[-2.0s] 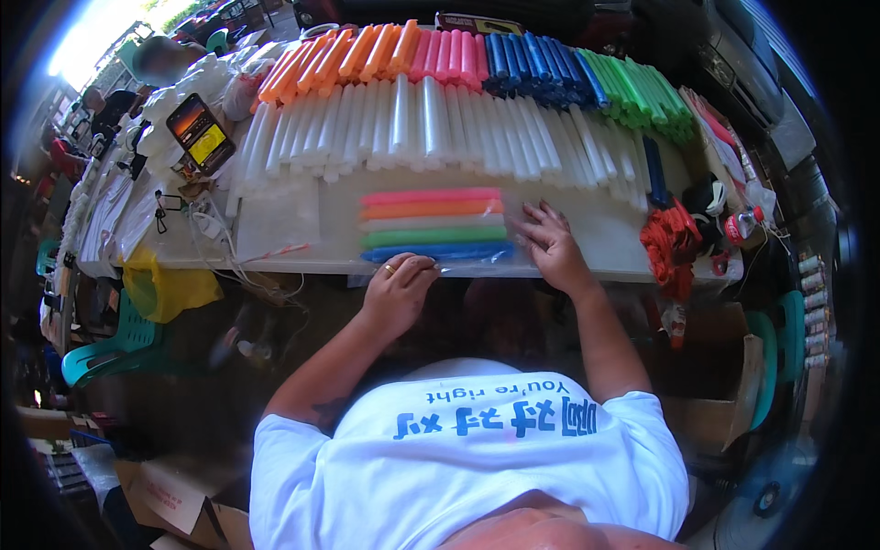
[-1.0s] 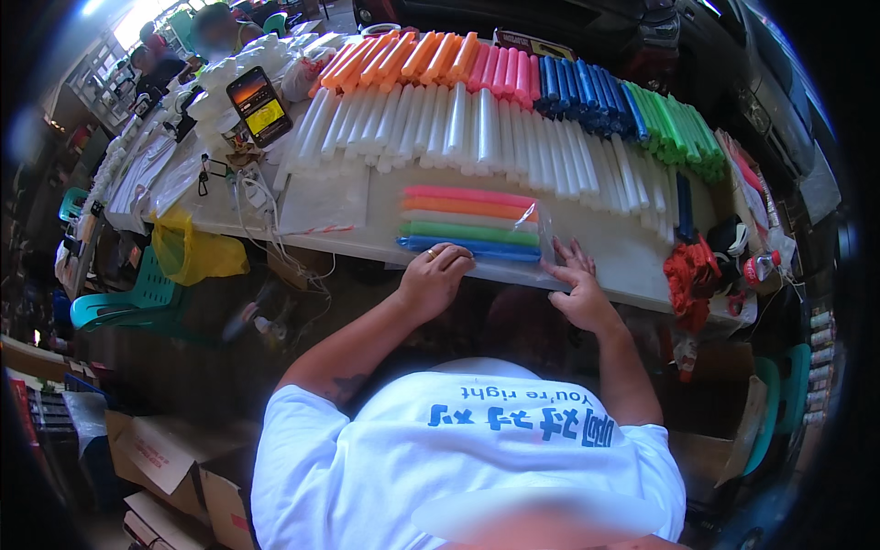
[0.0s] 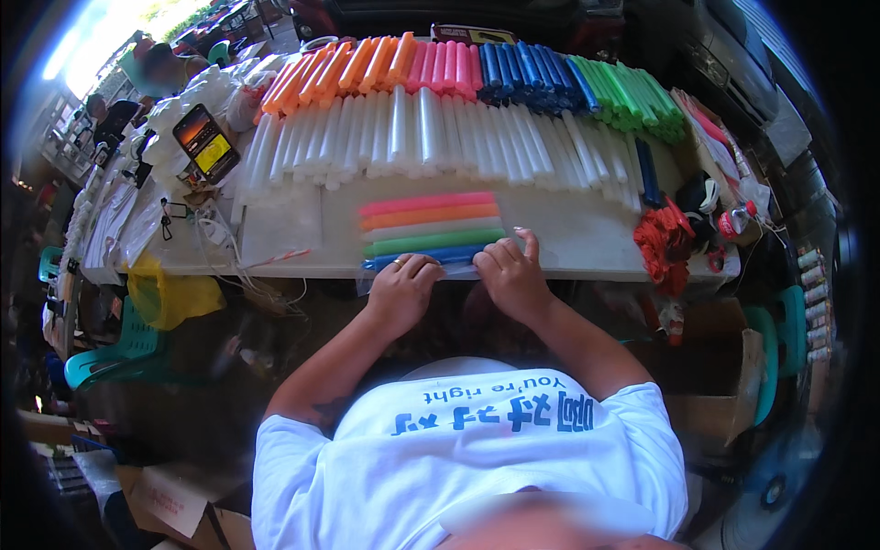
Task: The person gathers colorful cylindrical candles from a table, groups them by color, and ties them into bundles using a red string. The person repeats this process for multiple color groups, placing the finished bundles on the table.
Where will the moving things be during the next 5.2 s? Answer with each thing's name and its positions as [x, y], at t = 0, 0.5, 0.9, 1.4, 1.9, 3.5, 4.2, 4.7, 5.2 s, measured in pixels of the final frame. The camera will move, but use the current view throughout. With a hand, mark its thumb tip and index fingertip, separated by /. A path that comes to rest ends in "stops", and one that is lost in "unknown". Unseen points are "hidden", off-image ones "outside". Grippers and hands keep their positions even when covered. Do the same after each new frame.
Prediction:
clear plastic pack of five colored candles: [432, 231] [451, 231] [459, 232] [464, 230] [463, 228] [458, 237] stops
left hand: [431, 280]/[441, 273] [354, 266]/[358, 246] [462, 262]/[465, 251] [458, 253]/[454, 245] [456, 253]/[453, 246] [390, 276]/[383, 272] [382, 254]/[364, 264] stops
right hand: [482, 265]/[482, 262] [488, 272]/[490, 270] [501, 270]/[510, 266] [712, 233]/[716, 229] [710, 212]/[708, 220] [503, 258]/[528, 231] [631, 205]/[626, 198] [713, 212]/[704, 227] [704, 230]/[705, 231]

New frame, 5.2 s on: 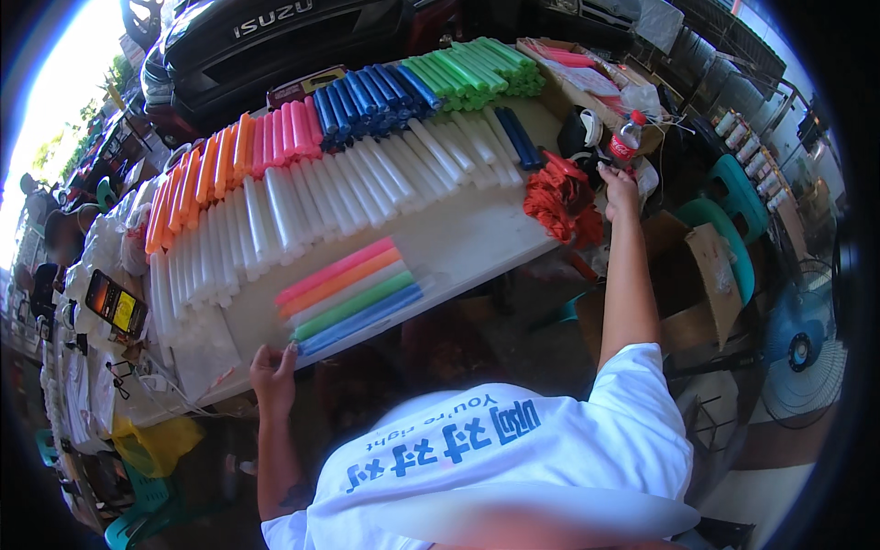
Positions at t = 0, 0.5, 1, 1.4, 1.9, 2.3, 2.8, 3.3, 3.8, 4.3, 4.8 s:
clear plastic pack of five colored candles: [348, 296] [349, 294] [344, 292] [349, 291] [341, 289] [345, 291] [338, 295] [340, 293] [372, 316] [348, 240] [343, 249]
left hand: [291, 346]/[286, 360] [301, 343]/[293, 358] [305, 340]/[294, 356] [295, 342]/[286, 356] [288, 342]/[282, 358] [291, 343]/[284, 359] [305, 340]/[295, 355] [307, 342]/[295, 343] [353, 348]/[335, 336] [346, 303]/[338, 270] [345, 257]/[328, 228]
right hand: [601, 162]/[602, 161] [456, 231]/[453, 233] [358, 294]/[370, 277] [598, 168]/[601, 169] [592, 138]/[589, 148] [604, 173]/[605, 176] [336, 313]/[344, 302] [332, 312]/[340, 291] [399, 320]/[389, 330] [383, 285]/[369, 257] [358, 238]/[344, 198]

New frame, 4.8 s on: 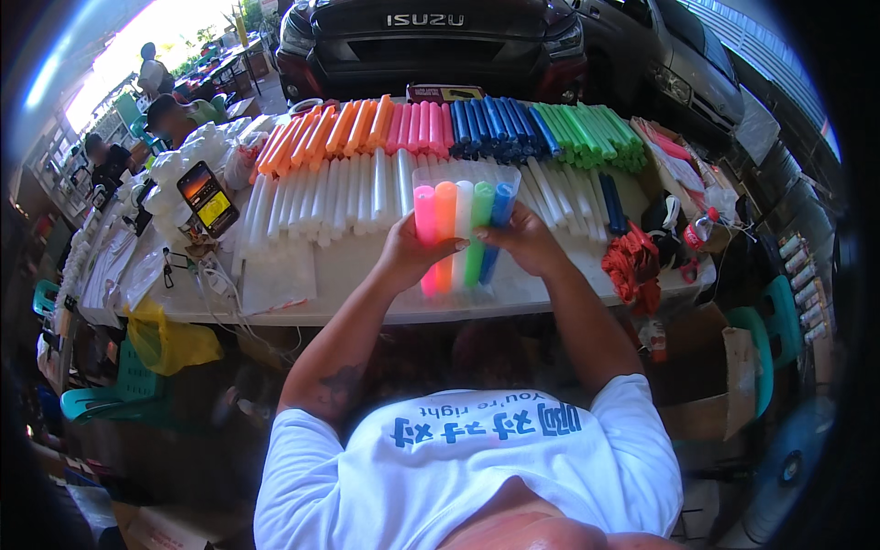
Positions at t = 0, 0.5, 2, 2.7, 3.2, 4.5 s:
left hand: [460, 241]/[453, 214] [466, 247]/[455, 221] [467, 249]/[455, 225] [467, 248]/[455, 223] [465, 246]/[452, 219] [452, 224]/[411, 181]
right hand: [482, 228]/[478, 195] [485, 202]/[475, 192] [500, 215]/[490, 196] [493, 209]/[499, 198] [495, 223]/[481, 174] [484, 213]/[513, 174]

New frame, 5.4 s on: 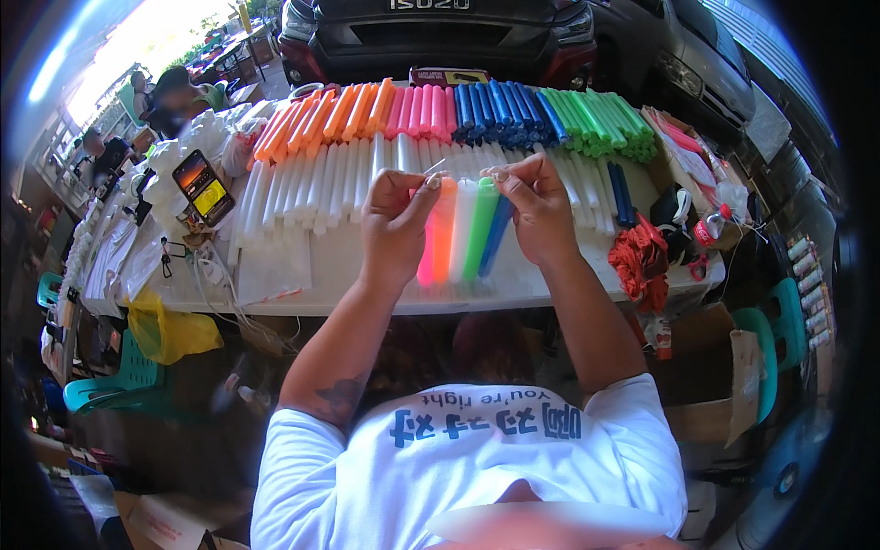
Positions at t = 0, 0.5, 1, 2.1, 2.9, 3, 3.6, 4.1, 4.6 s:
left hand: [434, 182]/[427, 179] [436, 184]/[443, 173] [438, 187]/[442, 183] [459, 217]/[454, 171] [460, 201]/[452, 177] [460, 203]/[455, 180] [465, 197]/[473, 174] stops
right hand: [501, 177]/[508, 172] [507, 178]/[500, 167] [513, 183]/[507, 175] [498, 193]/[503, 180] [492, 184]/[501, 184] [493, 190]/[503, 188] [506, 204]/[509, 179] [663, 299]/[674, 290] [661, 297]/[670, 294]

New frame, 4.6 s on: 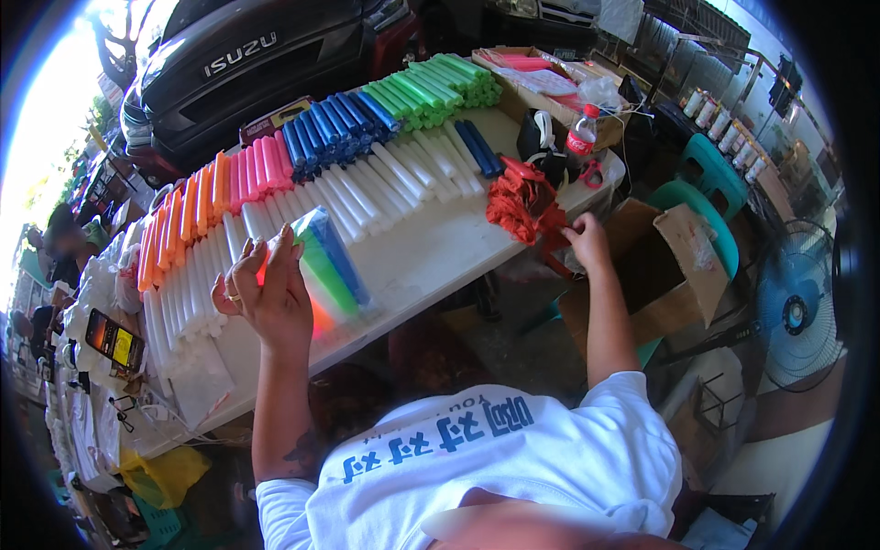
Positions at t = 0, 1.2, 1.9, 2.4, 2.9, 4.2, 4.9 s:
right hand: [566, 222]/[574, 215] [565, 167]/[566, 171] [375, 179]/[373, 192] [332, 203]/[335, 219] [714, 444]/[707, 446] [546, 161]/[568, 161] [573, 164]/[574, 177]

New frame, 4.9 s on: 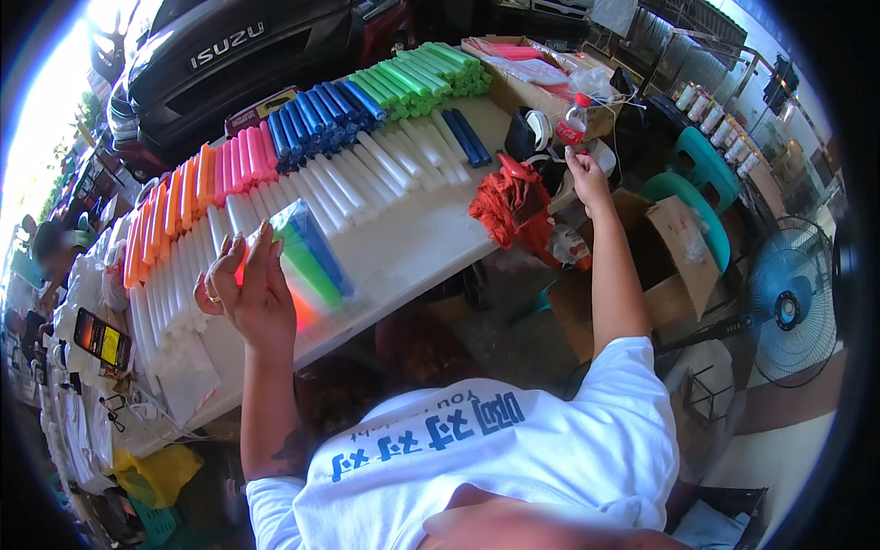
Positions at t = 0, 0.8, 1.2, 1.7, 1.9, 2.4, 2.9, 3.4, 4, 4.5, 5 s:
clear plastic pack of five colored candles: [297, 267] [288, 266] [285, 276] [285, 275] [281, 278] [282, 264] [289, 257] [289, 258] [288, 257] stops
left hand: [276, 248]/[266, 227] [266, 248]/[249, 217] [271, 246]/[248, 220] [273, 244]/[248, 219] [268, 250]/[244, 223] [265, 264]/[232, 244] [273, 260]/[221, 244] [286, 253]/[242, 240] [283, 261]/[238, 234] [271, 274]/[228, 235] [261, 279]/[227, 253]
right hand: [563, 150]/[563, 163] [562, 158]/[560, 157] [297, 211]/[308, 220] [290, 213]/[301, 194] [287, 229]/[275, 214] [462, 164]/[473, 125] [556, 146]/[553, 150] [479, 164]/[471, 162] [285, 218]/[312, 218] [345, 221]/[337, 170] [551, 140]/[548, 150]

